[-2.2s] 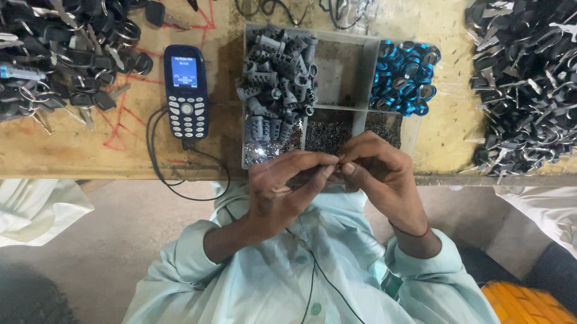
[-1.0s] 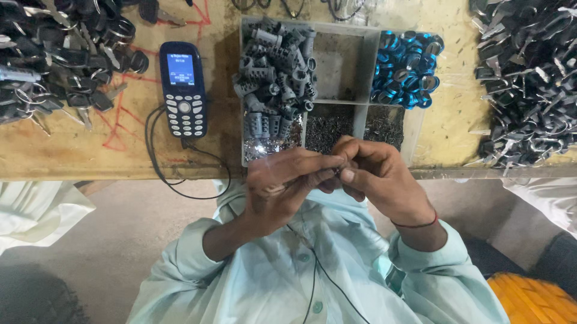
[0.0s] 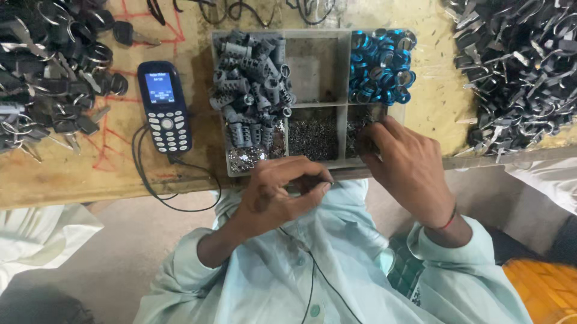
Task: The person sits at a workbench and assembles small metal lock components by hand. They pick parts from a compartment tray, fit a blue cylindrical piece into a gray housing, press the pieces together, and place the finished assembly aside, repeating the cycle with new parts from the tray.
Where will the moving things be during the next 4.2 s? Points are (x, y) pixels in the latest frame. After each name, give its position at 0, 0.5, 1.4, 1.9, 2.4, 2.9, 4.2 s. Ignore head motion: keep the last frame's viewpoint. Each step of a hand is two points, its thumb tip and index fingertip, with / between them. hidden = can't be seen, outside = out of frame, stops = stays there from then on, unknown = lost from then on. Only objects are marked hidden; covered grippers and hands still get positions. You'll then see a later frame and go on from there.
gray lock housing: hidden hidden hidden hidden (331, 157) (325, 170) hidden
left hand: (324, 188)/(325, 177) (331, 179)/(332, 167) (327, 183)/(329, 171) (316, 194)/(320, 188) (314, 185)/(318, 181) (320, 181)/(315, 180) (320, 175)/(322, 168)
right hand: (363, 149)/(367, 140) (381, 140)/(384, 131) (344, 181)/(348, 171) (332, 165)/(330, 148) (337, 165)/(332, 124) (338, 174)/(327, 162) (392, 83)/(388, 71)

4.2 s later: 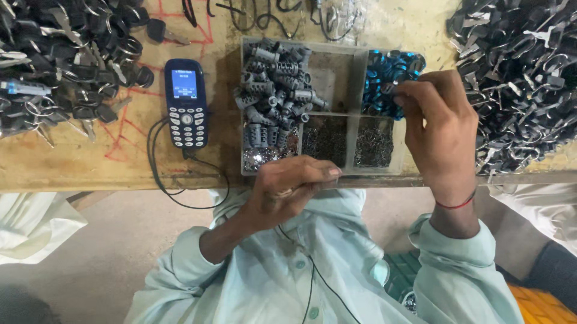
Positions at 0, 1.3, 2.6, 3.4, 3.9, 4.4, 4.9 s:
blue lock cap: (390, 90) hidden (339, 187) hidden hidden (338, 183) (373, 155)
black-headed keys on a ring: hidden hidden (427, 175) (379, 190) (364, 188) (350, 186) (424, 131)
left hand: (324, 183)/(329, 177) (333, 196)/(345, 177) (328, 189)/(343, 173) (321, 194)/(339, 176) (325, 202)/(341, 181) (332, 193)/(330, 179) (283, 169)/(284, 157)
right hand: (398, 102)/(396, 92) (343, 193)/(338, 163) (420, 179)/(428, 173) (358, 198)/(372, 181) (349, 209)/(346, 183) (349, 199)/(346, 151) (415, 147)/(438, 115)

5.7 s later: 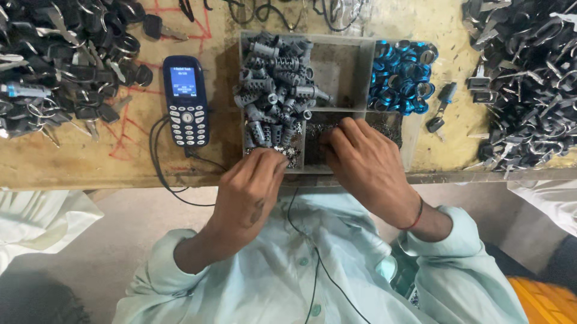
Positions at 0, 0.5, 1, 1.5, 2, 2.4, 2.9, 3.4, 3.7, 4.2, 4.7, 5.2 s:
gray lock housing: (323, 95) (323, 95) (323, 95) (323, 95) (323, 95) (323, 95) (323, 95) (323, 95) (323, 95) (323, 95) (323, 95) (332, 136)
left hand: (282, 168)/(280, 161) (304, 164)/(303, 152) (328, 174)/(338, 162) (327, 185)/(342, 179) (322, 179)/(325, 174) (325, 179)/(326, 171) (337, 181)/(339, 176) (332, 186)/(336, 176) (333, 198)/(334, 190) (334, 204)/(337, 196) (324, 201)/(328, 193) (324, 187)/(326, 183)
right hand: (327, 153)/(327, 143) (349, 162)/(347, 159) (348, 169)/(343, 165) (345, 185)/(345, 176) (366, 159)/(367, 151) (379, 151)/(380, 144) (349, 185)/(356, 177) (342, 190)/(351, 180) (343, 202)/(350, 193) (348, 202)/(355, 195) (342, 199)/(345, 185) (342, 89)/(357, 71)

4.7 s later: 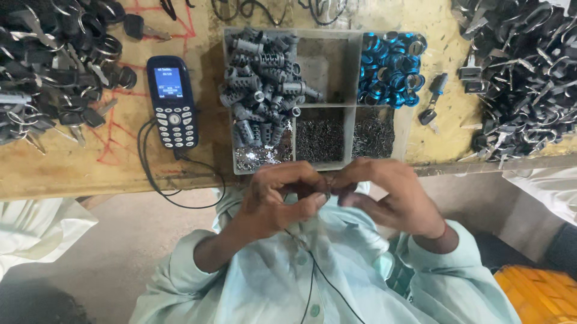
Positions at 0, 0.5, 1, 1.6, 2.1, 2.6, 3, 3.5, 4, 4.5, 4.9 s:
gray lock housing: (439, 82) (439, 82) (439, 82) (439, 82) (439, 82) (439, 82) (439, 82) (439, 82) (439, 82) (439, 82) (441, 117)
blue lock cap: (436, 91) (436, 91) (436, 91) (436, 91) (436, 91) (436, 91) (436, 91) (436, 91) (436, 91) (436, 91) (457, 118)
black-headed keys on a ring: (427, 115) (427, 115) (427, 115) (427, 115) (427, 115) (427, 115) (427, 115) (427, 115) (427, 115) (427, 115) (466, 140)
gray lock housing: (313, 94) (324, 134) (333, 169) (332, 173) (326, 174) (332, 178) (332, 175) (338, 175) hidden hidden hidden
blue lock cap: hidden hidden hidden hidden hidden hidden (406, 91) (350, 176) (342, 187) (342, 193) (338, 187)
left hand: (318, 198)/(322, 189) (318, 184)/(319, 180) (327, 187)/(325, 183) (328, 186)/(321, 183) (321, 180)/(316, 174) (329, 188)/(329, 177) (328, 182)/(330, 171) (331, 188)/(332, 182) (330, 201)/(332, 191) (345, 199)/(342, 181) (340, 188)/(338, 173)
right hand: (336, 196)/(338, 181) (332, 83)/(347, 65) (349, 174)/(338, 161) (353, 173)/(335, 164) (358, 185)/(333, 164) (338, 192)/(339, 165) (403, 94)/(410, 96) (361, 190)/(351, 167) (351, 190)/(351, 157) (434, 140)/(437, 127) (450, 149)/(471, 136)

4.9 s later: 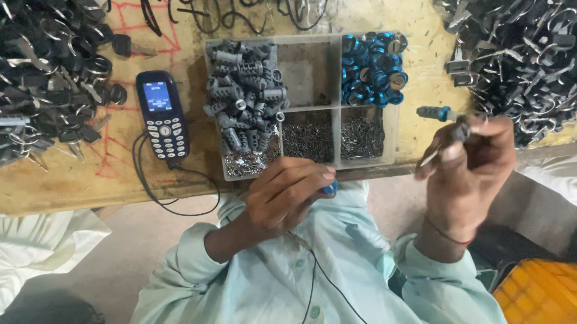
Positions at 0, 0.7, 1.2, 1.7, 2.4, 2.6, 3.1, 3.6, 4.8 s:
gray lock housing: (428, 112) (341, 148) (339, 138) hidden hidden hidden hidden hidden hidden
blue lock cap: (444, 113) (348, 157) (341, 146) hidden hidden hidden hidden hidden hidden
black-headed keys on a ring: (455, 135) (357, 179) (345, 171) hidden hidden hidden hidden hidden hidden
left hand: (332, 189)/(328, 174) (325, 199)/(324, 183) (327, 194)/(326, 176) (263, 181)/(266, 163) (264, 174)/(266, 163) (274, 177)/(271, 167) (310, 182)/(317, 173) (313, 186)/(315, 168) (325, 179)/(323, 169)
right hand: (441, 144)/(462, 130) (348, 191)/(349, 174) (326, 200)/(341, 164) (352, 155)/(361, 112) (319, 157)/(324, 147) (324, 159)/(325, 149) (337, 188)/(336, 182) (337, 186)/(337, 172) (374, 164)/(378, 156)

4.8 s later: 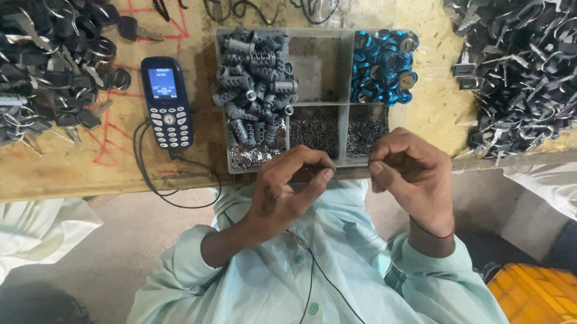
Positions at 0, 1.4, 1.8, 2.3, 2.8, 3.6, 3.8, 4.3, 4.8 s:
gray lock housing: hidden hidden hidden hidden hidden (328, 162) (332, 168) (324, 175) (332, 176)
left hand: (327, 176)/(326, 166) (329, 180)/(332, 172) (321, 186)/(323, 175) (312, 189)/(311, 185) (319, 194)/(319, 187) (316, 186)/(320, 182) (322, 183)/(323, 181) (320, 184)/(311, 184) (330, 187)/(326, 166)
right hand: (377, 163)/(381, 155) (342, 181)/(349, 173) (332, 185)/(338, 182) (309, 117)/(312, 91) (317, 111)/(325, 98) (345, 156)/(327, 140) (342, 170)/(329, 151) (351, 186)/(331, 162) (328, 180)/(332, 151)

